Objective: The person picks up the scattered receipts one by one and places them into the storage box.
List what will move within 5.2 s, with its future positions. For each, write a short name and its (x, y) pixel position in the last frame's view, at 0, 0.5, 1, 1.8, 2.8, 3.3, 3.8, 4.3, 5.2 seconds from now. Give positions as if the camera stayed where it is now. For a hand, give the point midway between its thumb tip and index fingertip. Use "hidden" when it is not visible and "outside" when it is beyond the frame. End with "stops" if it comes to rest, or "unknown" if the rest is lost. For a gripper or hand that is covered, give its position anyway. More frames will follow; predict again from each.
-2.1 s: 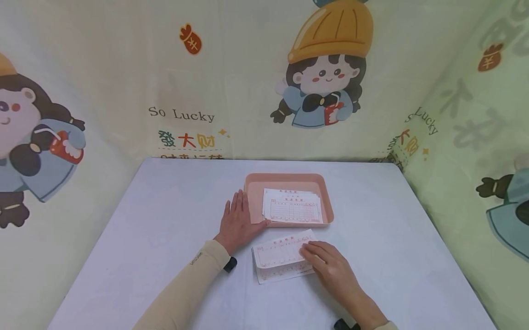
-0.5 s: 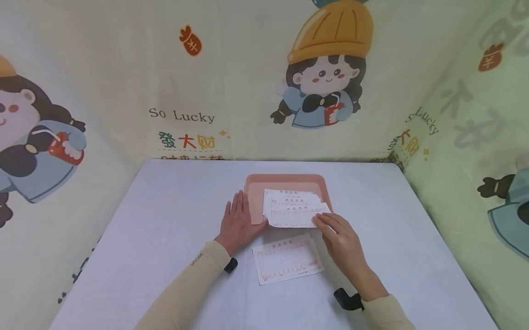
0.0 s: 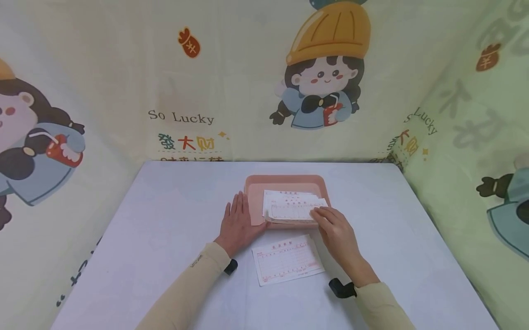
right hand: (316, 219) (310, 216) (305, 221) (307, 221) (309, 235) (307, 246) (302, 262) (299, 271) (303, 270)

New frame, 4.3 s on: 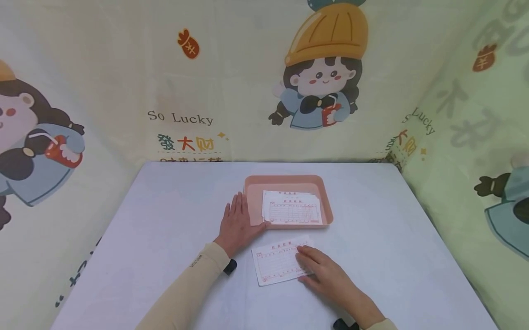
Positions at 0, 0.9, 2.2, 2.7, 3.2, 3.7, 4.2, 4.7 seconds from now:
white receipt with red print: (286, 260) (287, 255) (286, 258) (286, 254) (286, 252) (288, 243) (290, 233) (292, 216)
right hand: (298, 270) (302, 270) (299, 270) (300, 264) (302, 259) (304, 251) (308, 238) (308, 223)

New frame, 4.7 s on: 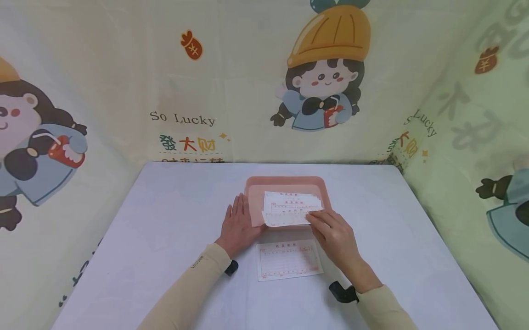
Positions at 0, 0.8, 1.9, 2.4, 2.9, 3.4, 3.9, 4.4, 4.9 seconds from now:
right hand: (310, 224) (306, 210) (302, 215) (308, 214) (311, 222) (313, 235) (312, 245) (306, 257) (299, 269)

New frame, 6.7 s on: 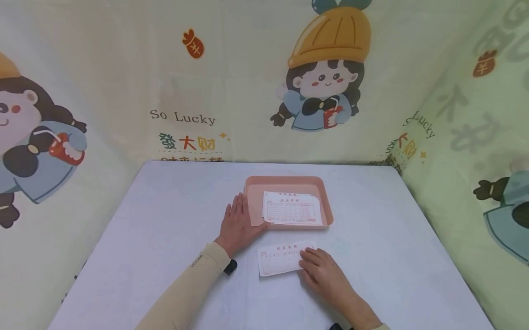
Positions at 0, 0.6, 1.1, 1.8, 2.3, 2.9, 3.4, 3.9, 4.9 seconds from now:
white receipt with red print: (288, 258) (288, 255) (288, 255) (288, 248) (292, 239) (292, 231) (292, 221) (291, 213) (292, 212)
right hand: (302, 271) (303, 271) (304, 267) (307, 259) (311, 250) (312, 237) (310, 227) (307, 219) (304, 210)

